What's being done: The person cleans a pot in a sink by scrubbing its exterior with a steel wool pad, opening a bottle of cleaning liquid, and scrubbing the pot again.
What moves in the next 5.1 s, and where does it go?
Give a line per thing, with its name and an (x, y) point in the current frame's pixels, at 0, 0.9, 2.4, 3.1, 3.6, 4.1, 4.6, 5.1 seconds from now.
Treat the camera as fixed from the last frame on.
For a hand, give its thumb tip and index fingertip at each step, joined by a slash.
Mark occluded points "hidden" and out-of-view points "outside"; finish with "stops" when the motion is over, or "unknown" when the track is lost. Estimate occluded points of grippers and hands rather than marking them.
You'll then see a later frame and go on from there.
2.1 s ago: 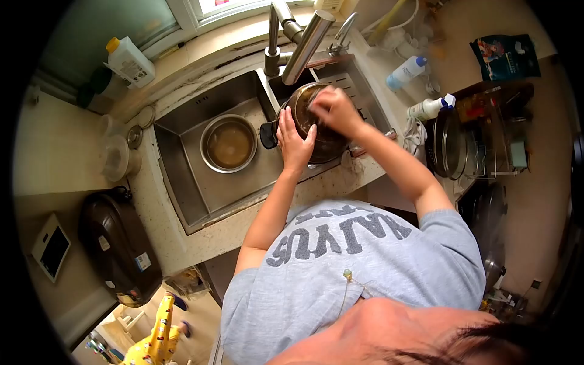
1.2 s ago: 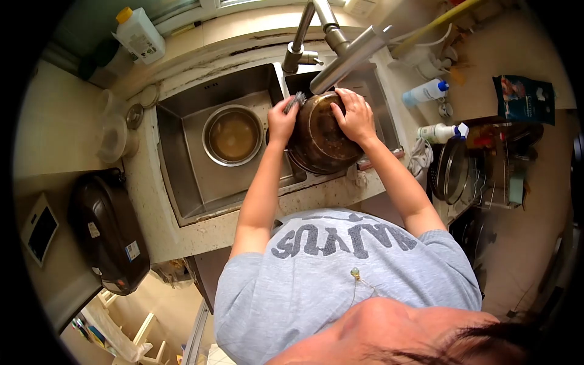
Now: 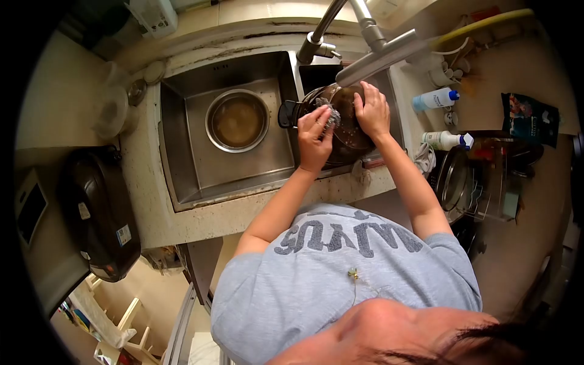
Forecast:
stained metal pot with black handles: (340, 125) (344, 127) (371, 129) (372, 131) (367, 130) (362, 133) stops
steel wool pad: (329, 116) (344, 108) (387, 123) (380, 130) (385, 134) (384, 125) (391, 141) (384, 123)
left hand: (332, 124)/(331, 111) (342, 117)/(344, 104) (371, 124)/(372, 97) (370, 123)/(372, 97) (369, 121)/(370, 95) (367, 122)/(367, 95) stops
right hand: (356, 96)/(363, 83) (354, 101)/(362, 88) (388, 124)/(388, 115) (383, 126)/(382, 120) (388, 133)/(389, 126) (383, 124)/(385, 118) (380, 146)/(389, 139) (386, 121)/(387, 115)

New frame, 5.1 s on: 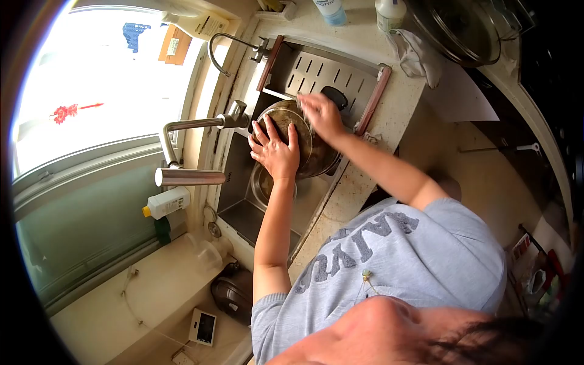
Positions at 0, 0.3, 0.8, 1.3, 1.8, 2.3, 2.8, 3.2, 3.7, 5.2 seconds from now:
stained metal pot with black handles: (299, 139) (298, 138) (298, 139) (298, 139) (298, 138) (297, 137) (296, 138) (301, 137) (296, 136) (286, 137)
steel wool pad: (306, 108) (301, 121) (298, 98) (309, 116) (310, 102) (300, 114) (307, 104) (315, 107) (335, 141) (301, 113)
right hand: (303, 106)/(300, 99) (299, 129)/(290, 124) (295, 97)/(289, 93) (306, 127)/(301, 115) (308, 98)/(302, 94) (300, 118)/(291, 108) (309, 97)/(304, 96) (313, 108)/(312, 104) (331, 136)/(333, 129) (297, 111)/(302, 110)

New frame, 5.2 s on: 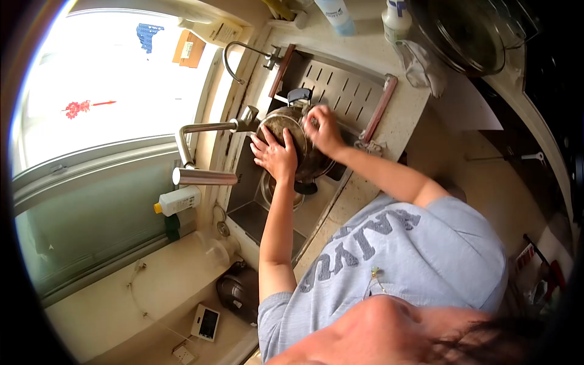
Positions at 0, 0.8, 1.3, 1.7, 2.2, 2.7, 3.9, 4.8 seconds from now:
steel wool pad: (310, 121) (311, 122) (316, 135) (319, 116) (307, 113) (299, 116) (327, 130) (314, 118)
right hand: (306, 119)/(311, 118) (306, 129)/(312, 127) (315, 130)/(320, 126) (318, 118)/(321, 107) (305, 115)/(304, 105) (297, 124)/(294, 112) (325, 130)/(318, 120) (312, 114)/(312, 104)

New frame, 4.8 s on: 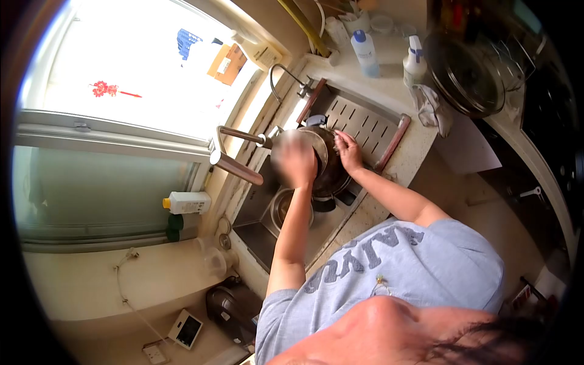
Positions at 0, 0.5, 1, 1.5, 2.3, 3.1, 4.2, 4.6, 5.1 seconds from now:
steel wool pad: (337, 143) (334, 154) (335, 155) (340, 162) (333, 162) (314, 113) (348, 144) (337, 136) (320, 138)
right hand: (335, 138)/(336, 131) (336, 152)/(337, 142) (336, 156)/(338, 144) (340, 158)/(344, 145) (335, 161)/(339, 145) (311, 120)/(313, 109) (347, 143)/(346, 137) (340, 135)/(335, 131) (318, 140)/(314, 136)

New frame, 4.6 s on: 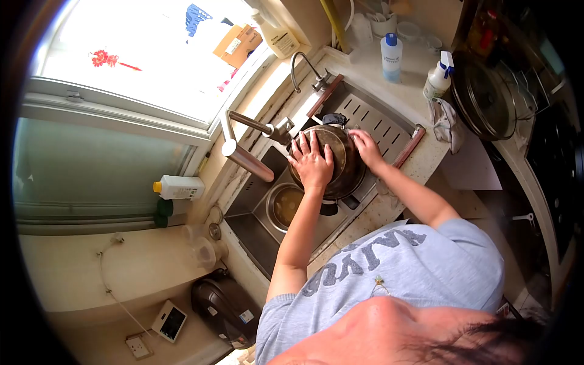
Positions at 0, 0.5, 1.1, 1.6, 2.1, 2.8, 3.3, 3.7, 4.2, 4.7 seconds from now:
steel wool pad: (352, 137) (338, 138) (311, 143) (324, 143) (315, 144) (296, 152) (285, 143) (299, 186) (282, 156) (291, 170)
left hand: (326, 148)/(311, 133) (326, 147)/(310, 133) (302, 158)/(290, 150) (299, 162)/(289, 151) (297, 159)/(288, 149) (299, 156)/(290, 145) (291, 143)/(284, 137) (305, 186)/(292, 180) (283, 155)/(284, 154) (294, 168)/(283, 160)
right hand: (355, 137)/(350, 132) (336, 140)/(332, 135) (307, 151)/(306, 142) (321, 155)/(317, 146) (316, 154)/(306, 140) (313, 142)/(309, 126) (313, 143)/(309, 127) unknown

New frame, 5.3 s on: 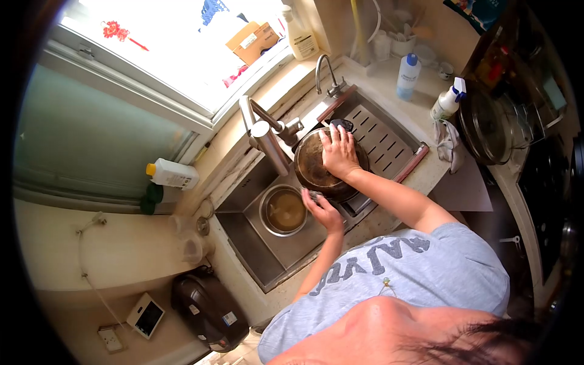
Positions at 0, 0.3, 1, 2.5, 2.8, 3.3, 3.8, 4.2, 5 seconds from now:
stained metal pot with black handles: (331, 163) (332, 164) (332, 166) hidden (323, 167) (322, 168) (313, 171) (330, 162) (327, 174)
steel wool pad: (314, 196) (293, 151) (293, 152) (301, 176) (299, 180) (301, 188) (318, 171) (350, 119) (373, 137)
left hand: (317, 195)/(304, 189) (295, 149)/(295, 144) (290, 150)/(293, 146) (304, 179)/(298, 170) (298, 181)/(296, 173) (301, 186)/(298, 182) (302, 189)/(309, 171) (319, 201)/(321, 200) (303, 225)/(304, 204)

